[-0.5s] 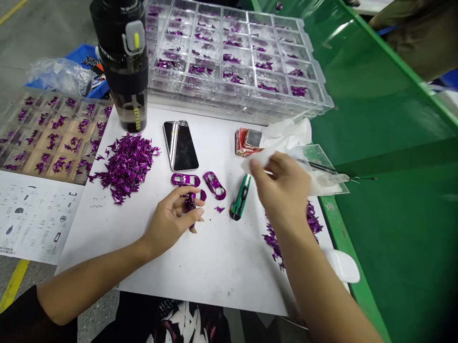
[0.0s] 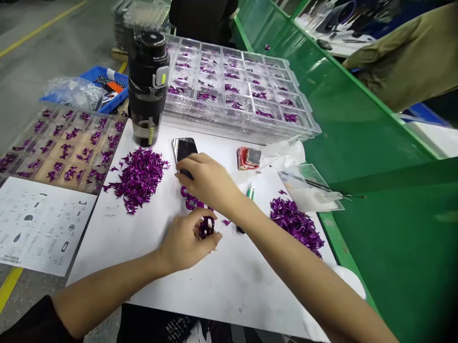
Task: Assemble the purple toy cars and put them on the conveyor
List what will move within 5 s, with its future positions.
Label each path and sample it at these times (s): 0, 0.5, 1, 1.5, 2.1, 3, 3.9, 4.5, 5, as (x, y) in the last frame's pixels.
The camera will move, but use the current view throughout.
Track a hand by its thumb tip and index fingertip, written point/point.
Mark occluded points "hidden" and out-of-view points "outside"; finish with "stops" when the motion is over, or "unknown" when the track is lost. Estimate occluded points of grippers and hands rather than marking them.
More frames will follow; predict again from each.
purple toy car body: (206, 228) (208, 226) (206, 219) (204, 213) (201, 216) (203, 222) (209, 230) stops
white glue bottle: (253, 179) (247, 179) (241, 179) stops
thin metal rod: hidden hidden hidden hidden hidden (359, 199) hidden (237, 222) (237, 224)
small purple plastic part: hidden (193, 171) (218, 211) (221, 215) hidden hidden hidden hidden hidden
left hand: (219, 236)/(217, 223) (222, 236)/(220, 221) (220, 215)/(210, 200) (219, 224)/(207, 199) (206, 223)/(209, 204) (216, 228)/(211, 211) (204, 232)/(217, 224) (204, 231)/(215, 222) (214, 238)/(214, 229)
right hand: (180, 175)/(178, 173) (195, 178)/(192, 177) (220, 213)/(219, 212) (227, 213)/(221, 209) (212, 222)/(207, 216) (372, 188)/(387, 189) unknown

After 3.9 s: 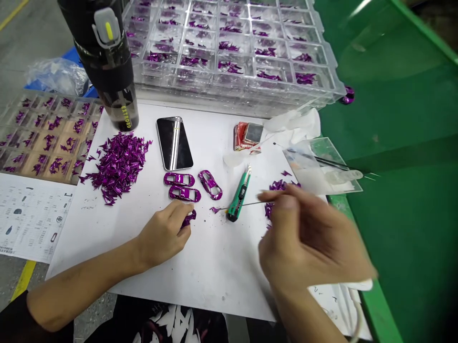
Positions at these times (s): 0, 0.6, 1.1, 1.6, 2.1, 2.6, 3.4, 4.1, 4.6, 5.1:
purple toy car body: (188, 218) (186, 218) (188, 222) (187, 223) (185, 223) (185, 225) stops
thin metal rod: hidden (213, 209) (209, 212) (421, 200) outside (440, 236) (452, 251) (456, 268) (379, 257) (374, 256)
left hand: (183, 219)/(197, 211) (184, 219)/(195, 209) (194, 226)/(194, 216) (194, 225)/(197, 217) (198, 225)/(197, 214) (202, 229)/(195, 215) (203, 232)/(196, 216) stops

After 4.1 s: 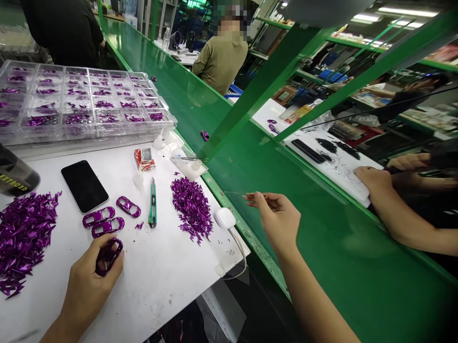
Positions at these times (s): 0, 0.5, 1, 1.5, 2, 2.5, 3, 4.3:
purple toy car body: (109, 256) (108, 257) (109, 257) (106, 255) (109, 251) (108, 251) (126, 263) (175, 242)
thin metal rod: (238, 193) (220, 204) (216, 205) (218, 208) (144, 255) (147, 263) hidden hidden
left hand: (122, 251)/(117, 240) (123, 251)/(118, 241) (123, 251)/(118, 241) (119, 250)/(114, 228) (128, 267)/(129, 245) (129, 261)/(130, 265) (139, 274)/(141, 284) (106, 256)/(116, 240)
right hand: (254, 193)/(254, 197) (225, 212)/(222, 211) (223, 217)/(216, 213) (229, 216)/(228, 209) (173, 253)/(166, 248) (173, 262)/(166, 257) unknown

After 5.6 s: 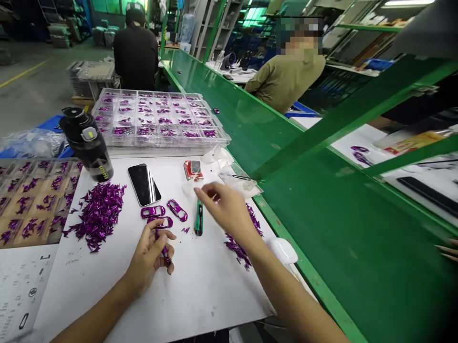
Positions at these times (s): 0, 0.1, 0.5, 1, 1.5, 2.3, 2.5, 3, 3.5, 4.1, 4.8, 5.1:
white glue bottle: (188, 189) (188, 189) (223, 218) (216, 268) (215, 264) (187, 185) (182, 188) stops
left hand: (169, 232)/(166, 222) (172, 235)/(168, 223) (171, 235)/(168, 221) (175, 243)/(167, 219) (174, 239)/(166, 219) (169, 235)/(165, 218) (169, 233)/(166, 221) (172, 239)/(168, 224) (172, 237)/(166, 222) (152, 219)/(157, 217) (156, 222)/(160, 221) (157, 222)/(160, 222)
right hand: (190, 195)/(196, 201) (186, 185)/(192, 180) (214, 201)/(213, 211) (190, 252)/(199, 271) (189, 246)/(194, 266) (179, 188)/(183, 183) (195, 191)/(193, 185) (224, 192)/(224, 192) (219, 189)/(219, 188) (174, 225)/(166, 222) (167, 236)/(157, 221) (165, 237)/(156, 226)

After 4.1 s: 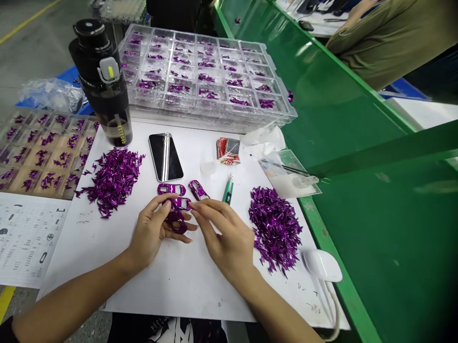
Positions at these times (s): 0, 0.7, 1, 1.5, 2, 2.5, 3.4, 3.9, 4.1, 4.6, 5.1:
purple toy car body: (176, 220) (177, 219) (176, 221) (180, 221) (186, 221) (205, 274) (188, 332) (183, 329) (183, 329) (190, 262) (186, 220)
white glue bottle: (209, 168) (209, 168) (209, 168) (209, 168) (209, 168) (209, 168) (209, 168) (209, 168) (209, 168) (207, 167) (228, 208)
left hand: (173, 200)/(178, 197) (177, 204)/(182, 203) (179, 205)/(181, 204) (181, 204)/(181, 202) (188, 220)/(192, 203) (214, 297)/(199, 226) outside/(212, 327) outside/(209, 326) outside/(213, 334) (219, 286)/(209, 242) (208, 227)/(197, 199)
right hand: (200, 212)/(191, 207) (189, 222)/(183, 206) (186, 223)/(179, 211) (174, 217)/(175, 207) (183, 224)/(183, 213) (213, 287)/(220, 258) (177, 260)/(186, 286) (174, 256)/(185, 284) (172, 259)/(184, 291) (203, 166)/(210, 160) unknown

